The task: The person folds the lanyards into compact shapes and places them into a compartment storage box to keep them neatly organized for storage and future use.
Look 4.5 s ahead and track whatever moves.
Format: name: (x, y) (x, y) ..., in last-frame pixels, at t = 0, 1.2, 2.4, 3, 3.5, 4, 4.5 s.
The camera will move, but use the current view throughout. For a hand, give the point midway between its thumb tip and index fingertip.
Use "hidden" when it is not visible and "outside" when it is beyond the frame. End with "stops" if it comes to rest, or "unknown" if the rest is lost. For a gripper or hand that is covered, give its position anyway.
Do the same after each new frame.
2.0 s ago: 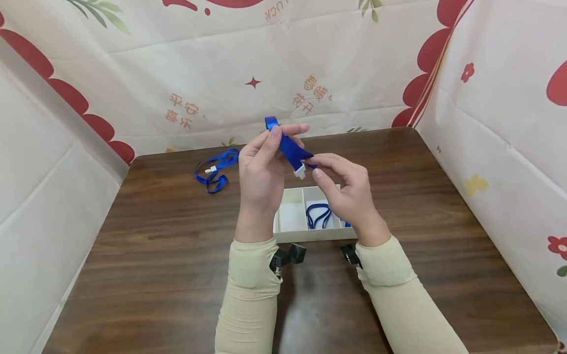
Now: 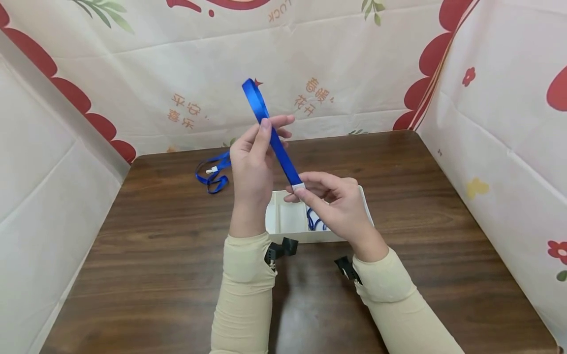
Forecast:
blue lanyard with white clip: (274, 139) (283, 137) (296, 137) (325, 171) (329, 178) (326, 178) (332, 174)
left hand: (287, 118) (290, 103) (313, 112) (338, 147) (335, 159) (342, 163) (339, 164)
right hand: (304, 189) (314, 191) (316, 189) (340, 159) (337, 157) (334, 162) (338, 160)

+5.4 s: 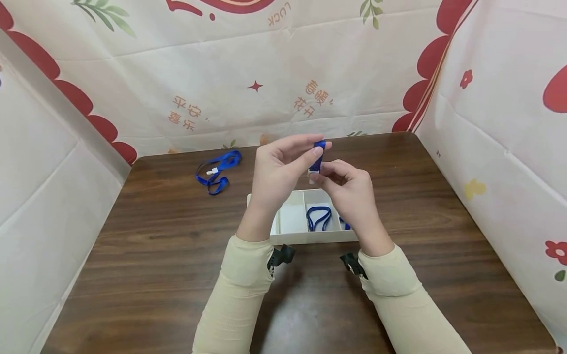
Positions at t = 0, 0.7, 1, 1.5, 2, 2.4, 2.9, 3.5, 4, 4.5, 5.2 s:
blue lanyard with white clip: (318, 159) (312, 159) (312, 157) (313, 154) (310, 154) (308, 157) (304, 158) (301, 160) (303, 161) (316, 163) (319, 163)
left hand: (332, 143) (326, 128) (327, 127) (320, 128) (321, 125) (313, 124) (307, 126) (308, 132) (311, 139) (318, 150) (318, 151)
right hand: (322, 171) (319, 175) (321, 174) (319, 170) (316, 172) (317, 175) (318, 175) (312, 184) (312, 183) (327, 164) (329, 162)

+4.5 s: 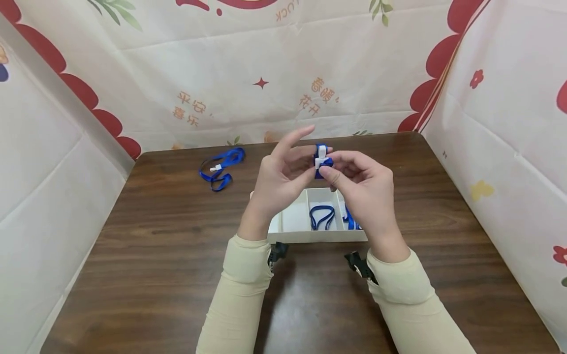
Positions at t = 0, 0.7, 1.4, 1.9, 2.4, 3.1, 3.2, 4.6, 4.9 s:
blue lanyard with white clip: (322, 162) (325, 162) (321, 166) (317, 169) (319, 168) (327, 162) (326, 162) (301, 182) (292, 196)
left hand: (325, 149) (325, 150) (323, 154) (318, 158) (322, 160) (332, 158) (332, 158) (284, 201) (274, 212)
right hand: (333, 163) (336, 161) (332, 164) (329, 168) (328, 165) (335, 159) (334, 157) (305, 183) (297, 200)

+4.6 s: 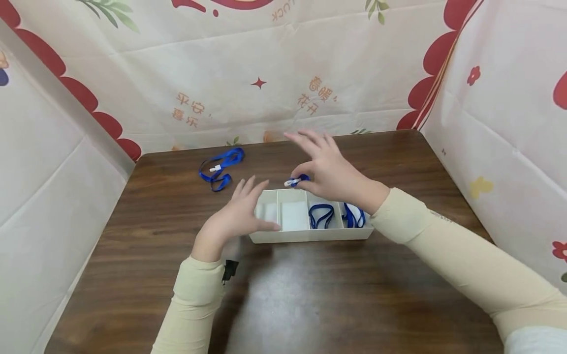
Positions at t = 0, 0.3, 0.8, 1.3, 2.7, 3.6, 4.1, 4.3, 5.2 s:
blue lanyard with white clip: (299, 181) (291, 195) (289, 210) (293, 208) stops
blue lanyard with white clip: (221, 168) (221, 168) (221, 168) (221, 168) (221, 168) (226, 165) (228, 166) (229, 165) (239, 166)
left hand: (283, 200) (273, 211) (274, 213) (275, 208) (272, 205) (240, 167) (229, 165) (229, 168) (245, 160)
right hand: (303, 182) (296, 198) (296, 215) (301, 210) (300, 213) (289, 189) (292, 179) (288, 177) (275, 170)

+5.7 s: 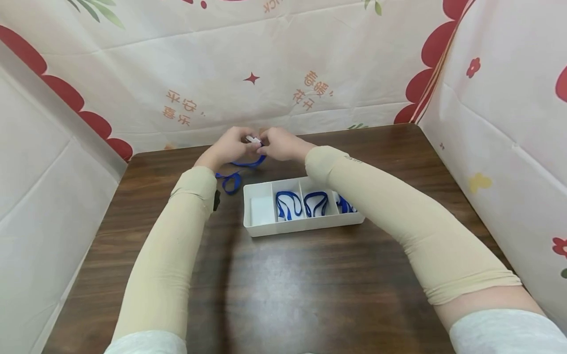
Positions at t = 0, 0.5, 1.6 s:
blue lanyard with white clip: (242, 165) (253, 166) (283, 140)
left hand: (269, 144) (270, 141) (248, 129)
right hand: (265, 150) (270, 148) (292, 139)

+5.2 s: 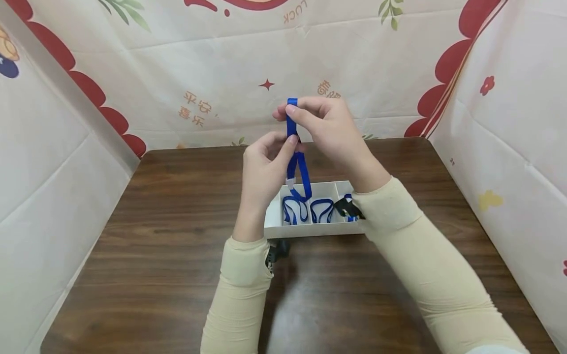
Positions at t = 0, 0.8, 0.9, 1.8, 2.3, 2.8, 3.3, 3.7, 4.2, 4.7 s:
blue lanyard with white clip: (295, 150) (305, 174) (305, 173) (308, 168) (311, 169) (316, 171) (316, 172) (313, 168) (310, 165) (317, 161)
left hand: (306, 137) (310, 155) (310, 153) (313, 146) (317, 151) (326, 153) (328, 160) (329, 161) (326, 168) (332, 177)
right hand: (291, 111) (304, 142) (304, 141) (312, 135) (312, 138) (311, 138) (311, 135) (307, 133) (313, 129) (320, 119)

